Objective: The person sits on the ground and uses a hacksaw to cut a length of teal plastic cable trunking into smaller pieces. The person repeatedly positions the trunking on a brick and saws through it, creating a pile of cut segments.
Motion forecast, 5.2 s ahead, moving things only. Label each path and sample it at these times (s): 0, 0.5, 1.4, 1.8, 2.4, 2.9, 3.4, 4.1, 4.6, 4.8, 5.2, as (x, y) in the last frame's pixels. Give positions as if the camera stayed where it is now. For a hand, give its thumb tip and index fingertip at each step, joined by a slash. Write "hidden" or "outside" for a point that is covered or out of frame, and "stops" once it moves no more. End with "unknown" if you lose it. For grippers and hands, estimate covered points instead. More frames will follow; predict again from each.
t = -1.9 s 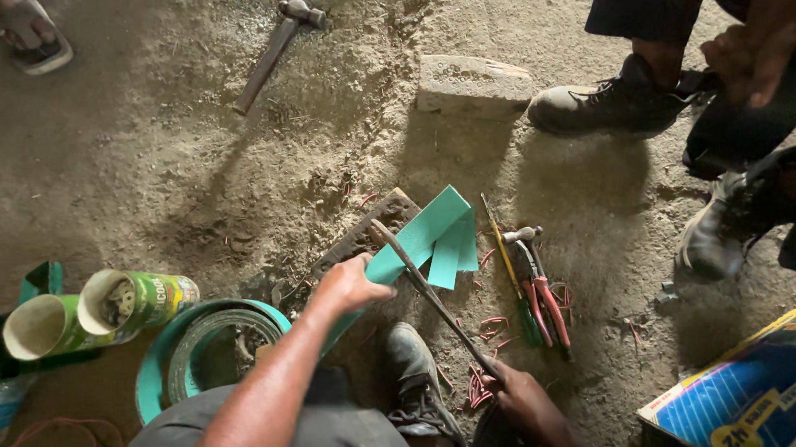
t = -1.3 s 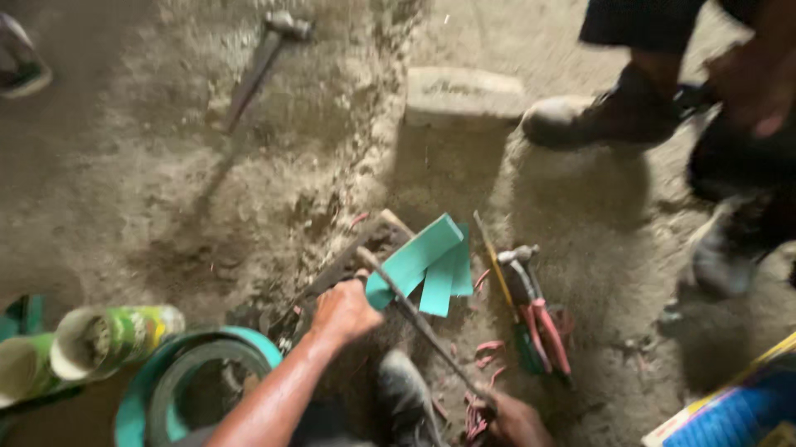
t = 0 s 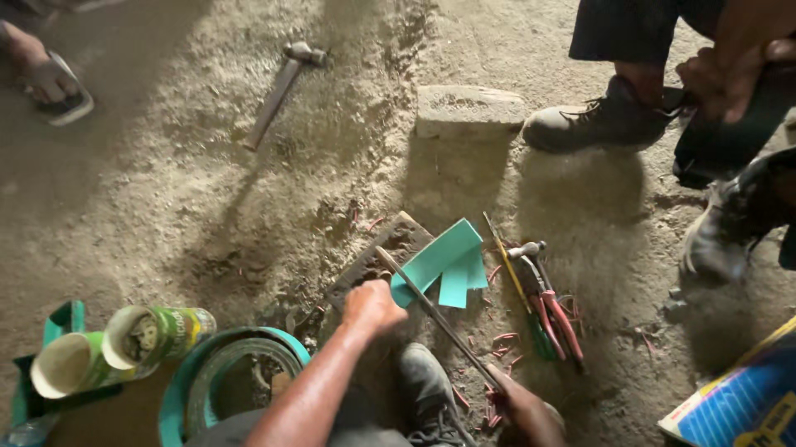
long metal shears: (435, 315) (433, 321) (435, 314) (429, 310) (422, 301) (429, 303) (442, 320) (334, 322) stops
long teal plastic strip: (425, 266) (422, 271) (427, 270) (426, 271) (427, 268) (406, 304) (391, 270) (400, 337) (409, 335) (408, 323) (394, 289)
coiled roll of teal plastic: (236, 387) (236, 387) (236, 387) (236, 387) (236, 387) (236, 387) (236, 387) (236, 387) (241, 387) outside outside
left hand: (399, 301)/(384, 296) (394, 307)/(381, 298) (397, 314)/(384, 297) (401, 323)/(384, 310) (402, 324)/(381, 307) (406, 329)/(392, 310) (409, 277)/(378, 260) (266, 322)/(273, 285) (214, 383)/(218, 370) (165, 445)/(141, 432) (244, 344)/(223, 305)
right hand: (496, 390)/(487, 363) (490, 403)/(482, 373) (490, 384)/(477, 379) (485, 378)/(472, 374) (494, 376)/(480, 379) (490, 380)/(480, 359) (479, 377)/(481, 347) (405, 347)/(398, 337) (417, 341)/(410, 333) (417, 327)/(412, 321) (405, 288)/(399, 278)

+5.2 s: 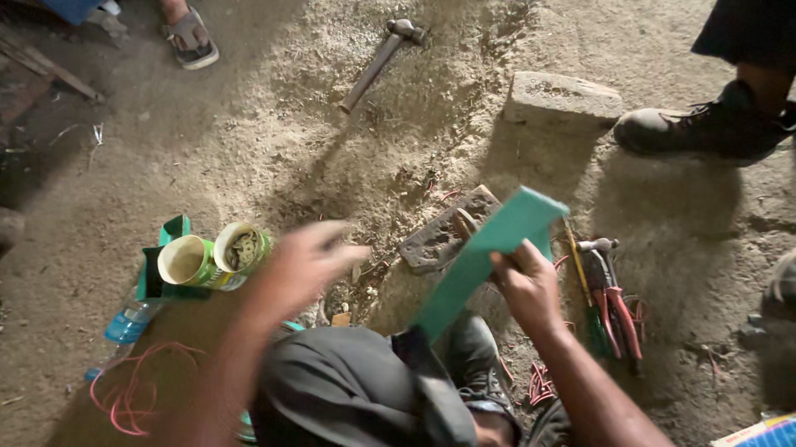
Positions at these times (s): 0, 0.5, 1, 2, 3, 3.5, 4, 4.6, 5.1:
long metal shears: (470, 228) (513, 295) (529, 307) (532, 306) (523, 305) (508, 303) (501, 314) (523, 310) (519, 310)
long teal plastic strip: (485, 255) (405, 125) (424, 242) (441, 198) (506, 246) (504, 245) (506, 251) (516, 243) (518, 246)
left hand: (352, 266)/(335, 233) (401, 185)/(386, 157) (447, 271)/(429, 249) (414, 241)/(400, 220) (462, 276)/(466, 244) (468, 281)/(456, 263) (466, 279)/(459, 273) (477, 279)/(473, 262) (481, 277)/(472, 265)
right hand: (497, 256)/(492, 245) (551, 357)/(561, 332) (579, 408)/(586, 404) (579, 404)/(580, 399) (574, 412)/(569, 401) (571, 414)/(548, 369) (545, 409)/(537, 388) (567, 405)/(567, 378) (566, 410)/(564, 377)

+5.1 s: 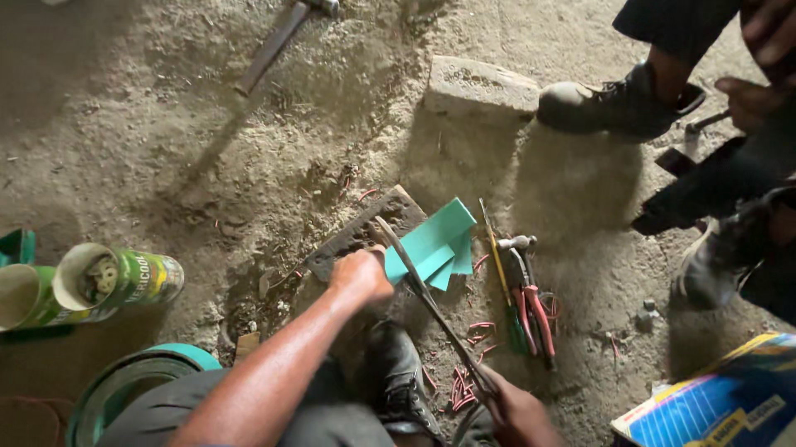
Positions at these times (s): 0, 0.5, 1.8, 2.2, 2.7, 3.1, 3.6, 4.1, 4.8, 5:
long metal shears: (430, 305) (423, 301) (423, 300) (428, 305) (428, 300) (419, 290) (441, 330) (426, 304) (427, 315) (426, 312)
long teal plastic strip: (423, 242) (421, 241) (429, 251) (438, 258) (436, 258) (428, 317) (391, 244) (349, 177) (396, 244) (398, 245)
left hand: (386, 280)/(378, 267) (385, 285)/(378, 269) (388, 297)/(381, 280) (386, 305)/(381, 289) (396, 311)/(391, 284) (423, 341)/(412, 307) (379, 314)/(368, 274) (323, 233)/(312, 208) (352, 295)/(360, 249) (353, 297)/(361, 251)
right hand: (479, 394)/(477, 363) (472, 393)/(470, 361) (476, 390)/(475, 357) (486, 407)/(480, 367) (472, 386)/(470, 356) (450, 354)/(453, 334) (429, 172)/(429, 180) (460, 392)/(472, 369) (471, 404)/(480, 398) (475, 405)/(479, 402)

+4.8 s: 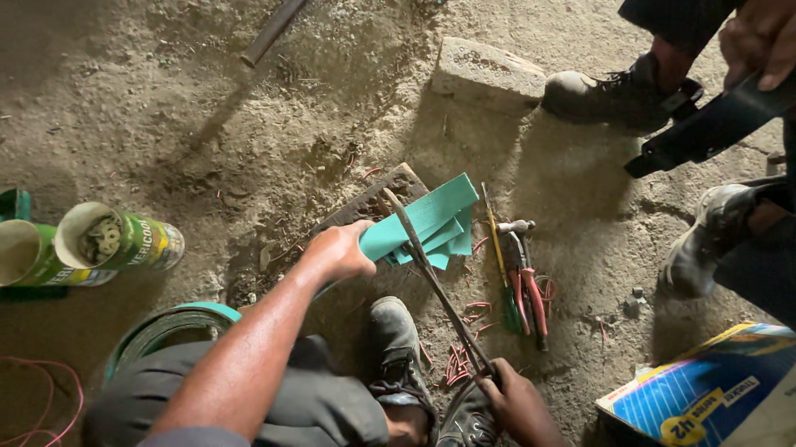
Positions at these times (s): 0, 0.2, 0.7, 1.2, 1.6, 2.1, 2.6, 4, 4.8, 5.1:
long metal shears: (439, 292) (438, 289) (433, 285) (428, 278) (440, 276) (442, 282) (435, 282) (421, 273) (424, 265) (447, 284)
long teal plastic strip: (410, 221) (413, 222) (412, 224) (418, 223) (434, 212) (436, 216) (431, 222) (428, 234) (446, 326) (429, 266)
left hand: (367, 270)/(374, 225) (368, 273)/(375, 227) (368, 275)/(371, 233) (381, 265)/(370, 236) (391, 247)/(384, 236) (392, 251)/(386, 234) (400, 258)/(382, 248) (389, 276)/(382, 268) (434, 343)/(434, 314) (433, 295)/(411, 254)
right hand: (480, 378)/(487, 373) (484, 380)/(487, 377) (483, 375)/(471, 335) (480, 360)/(472, 342) (483, 370)/(483, 341) (491, 376)/(488, 339) (479, 369)/(476, 334) (457, 357)/(458, 326) (468, 351)/(464, 321) (466, 306)/(469, 291)

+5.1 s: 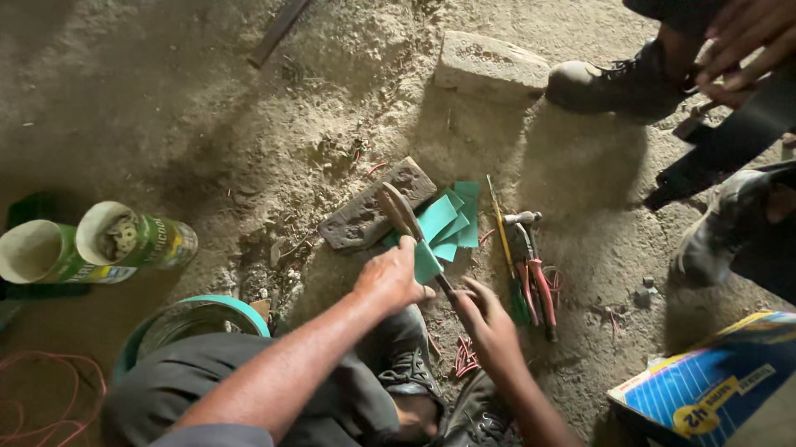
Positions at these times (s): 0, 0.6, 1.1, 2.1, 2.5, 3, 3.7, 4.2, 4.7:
long metal shears: (442, 279) (442, 279) (437, 272) (430, 285) (423, 279) (419, 280) (422, 272) (430, 276) (421, 264)
long teal plastic strip: (424, 262) (398, 225) (359, 153) (415, 212) (413, 212) (416, 216) (416, 214) (426, 216) (428, 219)
left hand: (428, 291)/(406, 251) (389, 276)/(363, 243) (337, 206)/(316, 182) (377, 252)/(373, 229) (372, 252)/(369, 229) (371, 255)/(366, 248) (377, 250)/(372, 238) (379, 254)/(375, 236) (384, 258)/(376, 246)
right hand: (461, 300)/(464, 285) (420, 178)/(415, 176) (479, 362)/(491, 353) (481, 375)/(493, 375) (467, 365)/(465, 326) (467, 369)/(457, 329) (474, 360)/(468, 331) (479, 362)/(476, 334) (467, 344)/(463, 315)

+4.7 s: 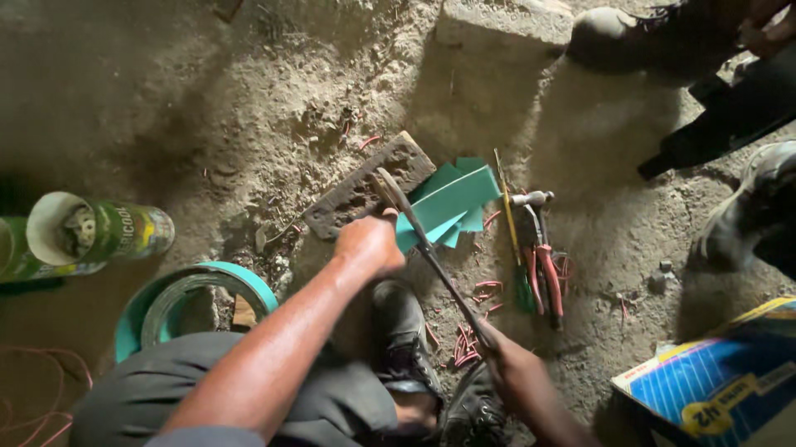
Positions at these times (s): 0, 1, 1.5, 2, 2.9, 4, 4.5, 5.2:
long metal shears: (434, 262) (436, 262) (434, 257) (478, 294) (478, 294) (478, 294) (469, 220) (463, 257)
long teal plastic strip: (443, 209) (436, 217) (434, 212) (447, 300) (439, 285) (509, 209) (386, 90) (439, 184)
coiled roll of teal plastic: (197, 317) (197, 317) (197, 317) (197, 317) (237, 300) outside stops
left hand: (393, 252)/(384, 237) (393, 260)/(385, 250) (395, 264)/(389, 253) (437, 335)/(437, 284) (222, 290)/(223, 282) (449, 243)/(442, 201) (359, 173)/(332, 138) (397, 237)/(388, 197)
right hand: (481, 346)/(478, 315) (465, 327)/(462, 300) (484, 337)/(482, 319) (468, 318)/(469, 288) (488, 247)/(482, 248) (598, 159)/(585, 156) (505, 324)/(517, 308) (512, 348)/(517, 339)

